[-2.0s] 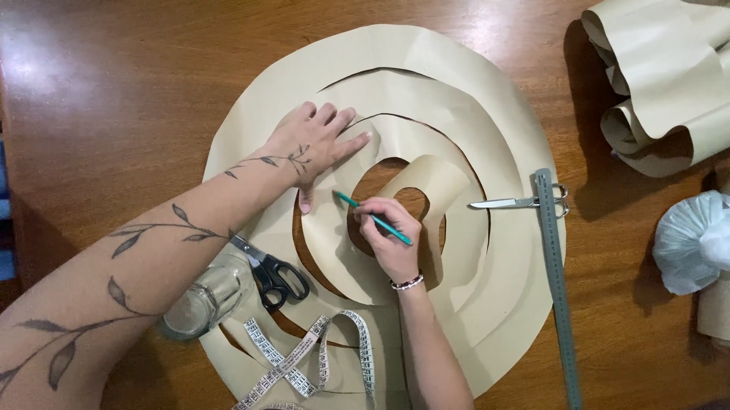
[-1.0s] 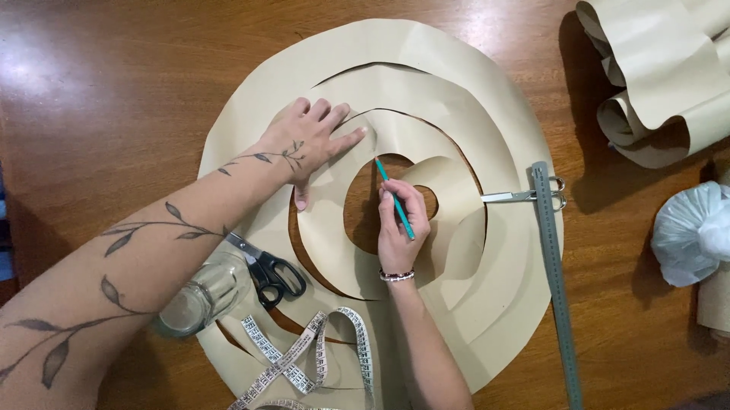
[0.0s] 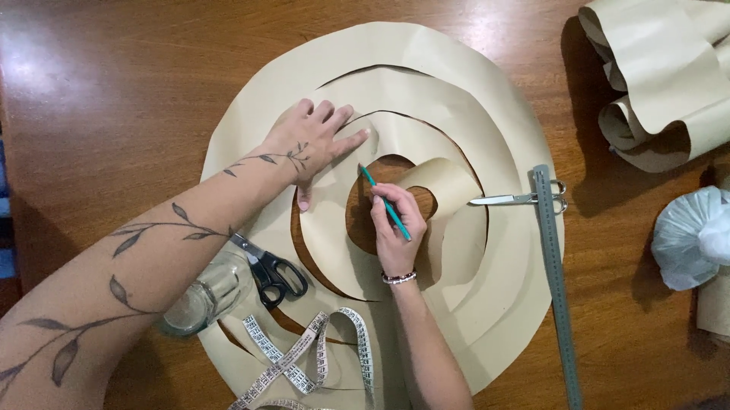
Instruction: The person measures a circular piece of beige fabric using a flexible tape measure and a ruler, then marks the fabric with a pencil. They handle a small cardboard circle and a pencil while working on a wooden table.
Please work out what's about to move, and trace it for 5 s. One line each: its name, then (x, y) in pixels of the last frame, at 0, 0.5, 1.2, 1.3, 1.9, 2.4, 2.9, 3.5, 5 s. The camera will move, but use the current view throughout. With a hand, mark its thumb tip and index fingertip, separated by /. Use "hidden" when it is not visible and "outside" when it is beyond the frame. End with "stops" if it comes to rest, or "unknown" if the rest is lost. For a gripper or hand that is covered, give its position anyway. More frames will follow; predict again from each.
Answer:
green pencil: (386, 203) (373, 215) (361, 244) (360, 253) (504, 220) (449, 283) (416, 286) (425, 275) (368, 157)
beige paper circle cut into a spiral: (381, 220) (381, 220) (381, 220) (381, 220) (381, 220) (378, 245) (365, 248) (369, 256) (368, 244)
left hand: (295, 205)/(365, 134) (297, 210)/(365, 133) (296, 207)/(364, 135) (295, 208)/(364, 135) (323, 190)/(365, 138) (357, 205)/(372, 237) (341, 233)/(340, 223) (325, 227)/(332, 218) (339, 241)/(319, 220)
right hand: (381, 195)/(378, 190) (366, 207)/(362, 203) (346, 243)/(344, 247) (349, 255)/(345, 258) (472, 194)/(479, 196) (423, 282)/(417, 275) (409, 298)/(377, 292) (387, 308)/(387, 271) (365, 177)/(340, 170)

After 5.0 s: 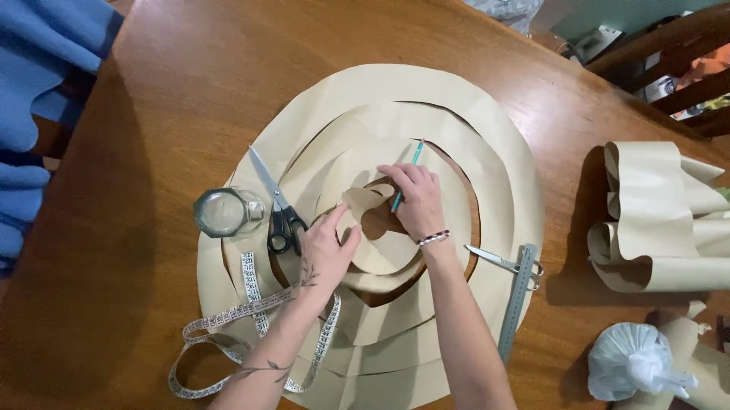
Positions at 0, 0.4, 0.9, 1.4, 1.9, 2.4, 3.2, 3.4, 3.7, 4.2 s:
green pencil: (408, 174) (411, 200) (395, 158) (413, 139) (418, 146) stops
beige paper circle cut into a spiral: (371, 245) (372, 239) (375, 231) (378, 228) (382, 223) stops
left hand: (358, 227)/(348, 204) (363, 226)/(356, 223) (364, 226)/(359, 225) (373, 211)/(362, 180) (392, 213)/(370, 180) (385, 217)/(373, 188) (378, 221)/(370, 191) (376, 219)/(367, 191) (372, 214)/(363, 189) (370, 213)/(361, 184)
right hand: (397, 189)/(382, 173) (397, 202)/(383, 190) (381, 176)/(376, 173) (384, 163)/(388, 139) (384, 168)/(391, 153) (387, 168)/(387, 155) (386, 170)/(384, 166) (387, 170)/(385, 165) (384, 169)/(383, 162) (389, 166)/(386, 160)

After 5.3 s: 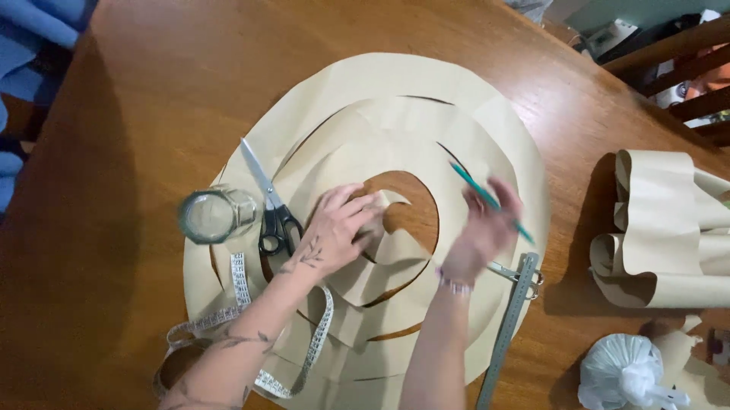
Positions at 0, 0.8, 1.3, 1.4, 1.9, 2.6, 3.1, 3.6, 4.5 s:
green pencil: (490, 202) (383, 223) (364, 233) (364, 233) (459, 264) (472, 236) (413, 278) (366, 293) (431, 234)
left hand: (372, 234)/(381, 212) (318, 253)/(318, 171) (337, 257)/(333, 173) (339, 260)/(332, 171) (331, 258)/(342, 190) (331, 260)/(348, 230) (375, 291)/(375, 274) (367, 248)/(349, 235) (331, 220)/(333, 203)
right hand: (511, 225)/(498, 185) (366, 209)/(367, 211) (341, 231)/(348, 228) (340, 232)/(346, 230) (436, 235)/(418, 242) (446, 244)/(448, 235) (382, 265)/(404, 230) (346, 304)/(348, 270) (394, 228)/(418, 212)

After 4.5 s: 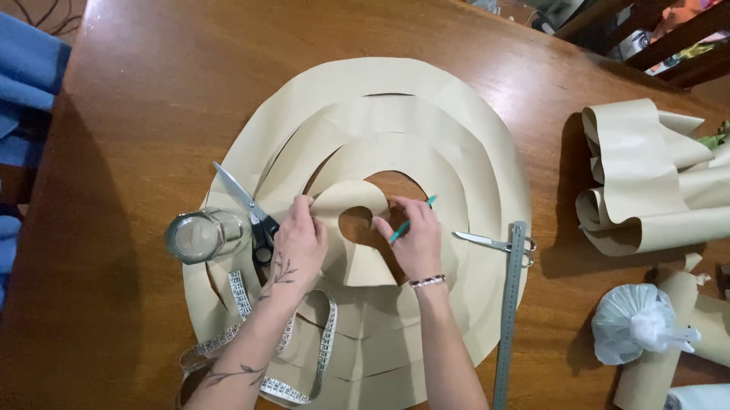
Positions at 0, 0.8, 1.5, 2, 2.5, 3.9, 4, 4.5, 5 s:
green pencil: (412, 220) (398, 156) (408, 143) stops
beige paper circle cut into a spiral: (358, 245) (361, 234) (368, 226) (375, 221) (373, 222) (374, 221) (376, 223) (367, 217) (368, 218)
left hand: (313, 223)/(313, 207) (349, 215)/(333, 233) (371, 208)/(369, 181) (385, 217)/(370, 184) (379, 216)/(371, 185) (364, 211)/(369, 188) (367, 205)/(368, 185) (359, 184)/(362, 174) (359, 177)/(361, 173)
right hand: (376, 221)/(396, 201) (382, 162)/(379, 159) (383, 156)/(387, 149) (382, 163)/(387, 153) (374, 167)/(383, 141) (376, 170)/(383, 149) stops

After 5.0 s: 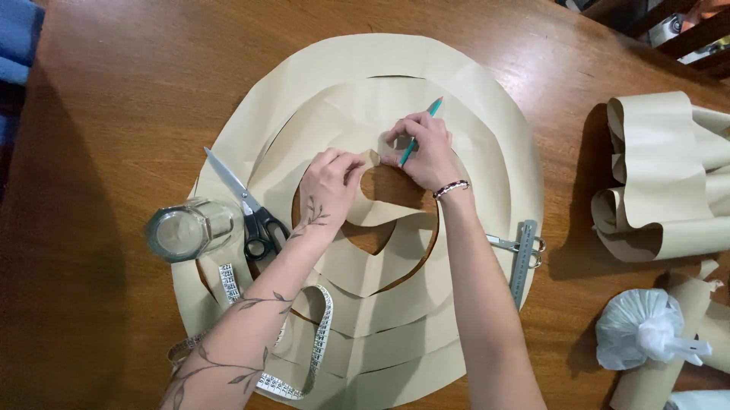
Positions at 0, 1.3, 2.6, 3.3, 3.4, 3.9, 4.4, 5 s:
green pencil: (420, 132) (403, 135) (404, 134) (403, 139) (398, 139) (394, 142) stops
beige paper circle cut into a spiral: (367, 214) (360, 219) (358, 212) (359, 226) (359, 225) (361, 228) stops
left hand: (360, 169)/(361, 165) (341, 194)/(326, 157) (330, 177)/(346, 167) (348, 179)/(333, 185) (348, 180)/(334, 186) (350, 220)/(315, 179) (316, 214)/(320, 209) (312, 211)/(329, 203)
right hand: (378, 160)/(389, 142) (365, 172)/(376, 131) (362, 169)/(377, 139) (361, 172)/(373, 141) (358, 178)/(367, 142) (352, 183)/(366, 145) stops

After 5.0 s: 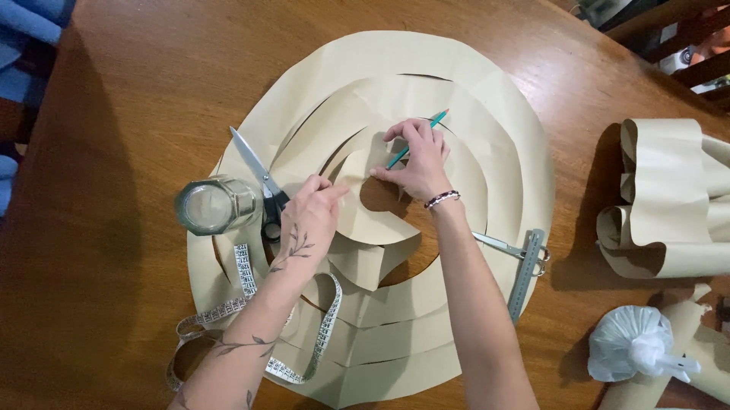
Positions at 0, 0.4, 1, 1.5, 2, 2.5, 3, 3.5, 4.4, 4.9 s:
green pencil: (416, 139) (415, 140) (403, 153) (402, 153) (417, 168) (367, 218) (396, 227) (379, 235) (420, 237) (494, 250)
left hand: (331, 201)/(349, 194) (336, 205)/(351, 197) (341, 250)/(340, 222) (335, 259)/(340, 231) (339, 279)/(344, 235) (338, 274)/(343, 234) (347, 283)/(346, 234) (359, 291)/(351, 223) (363, 293)/(359, 263) (317, 223)/(348, 196)
right hand: (373, 174)/(387, 143) (374, 177)/(385, 147) (360, 190)/(377, 156) (357, 191)/(377, 159) (404, 172)/(395, 159) (382, 208)/(358, 212) (364, 226)/(370, 208) (360, 242)/(356, 224) (391, 234)/(396, 218) (486, 252)/(480, 220)

